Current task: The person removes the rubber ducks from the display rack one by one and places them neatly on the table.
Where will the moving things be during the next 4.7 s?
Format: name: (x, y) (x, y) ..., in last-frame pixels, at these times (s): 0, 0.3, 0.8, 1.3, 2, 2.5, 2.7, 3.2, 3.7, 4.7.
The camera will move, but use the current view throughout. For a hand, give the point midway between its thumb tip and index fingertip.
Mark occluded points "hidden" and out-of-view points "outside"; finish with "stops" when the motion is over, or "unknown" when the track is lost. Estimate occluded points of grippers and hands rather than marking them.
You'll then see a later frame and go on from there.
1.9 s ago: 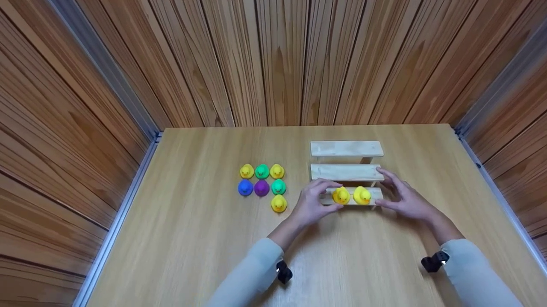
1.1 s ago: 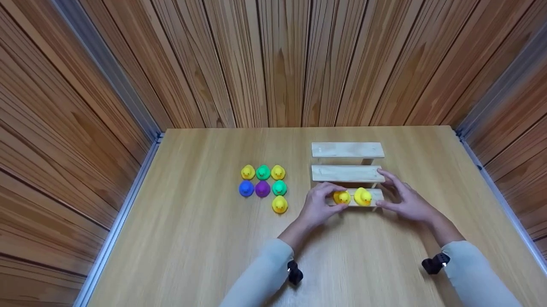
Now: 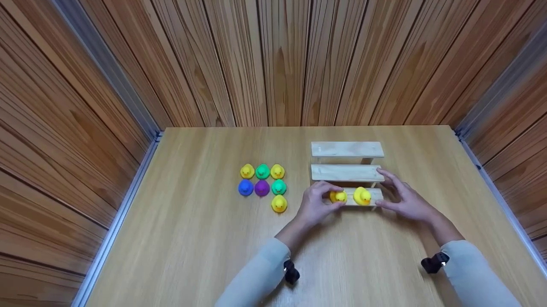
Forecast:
yellow rubber duck: (338, 197) (332, 197) (314, 196) (297, 198) (276, 197) (265, 197) (262, 199) (262, 204) stops
left hand: (347, 196) (341, 197) (323, 197) (305, 198) (283, 197) (272, 197) (270, 199) (269, 205) stops

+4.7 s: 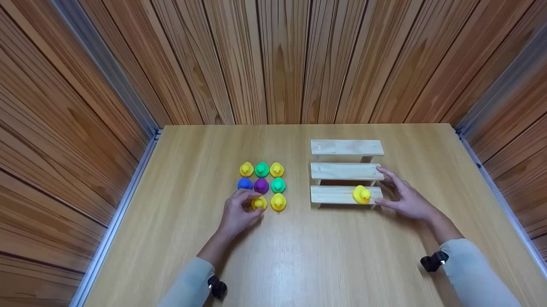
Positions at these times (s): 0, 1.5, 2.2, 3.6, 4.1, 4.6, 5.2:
left hand: (267, 203) (323, 191) (355, 193) (373, 195) (373, 195) (373, 195) (365, 195)

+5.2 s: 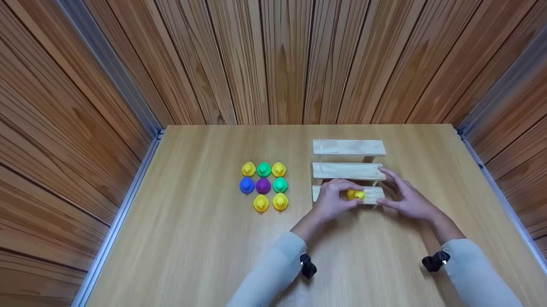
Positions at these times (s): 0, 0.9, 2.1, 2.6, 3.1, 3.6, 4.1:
yellow rubber duck: (356, 194) (330, 192) (282, 196) (262, 200) (248, 196) (243, 202) (245, 204)
left hand: (367, 195) (340, 192) (289, 196) (270, 201) (254, 197) (248, 202) (250, 206)

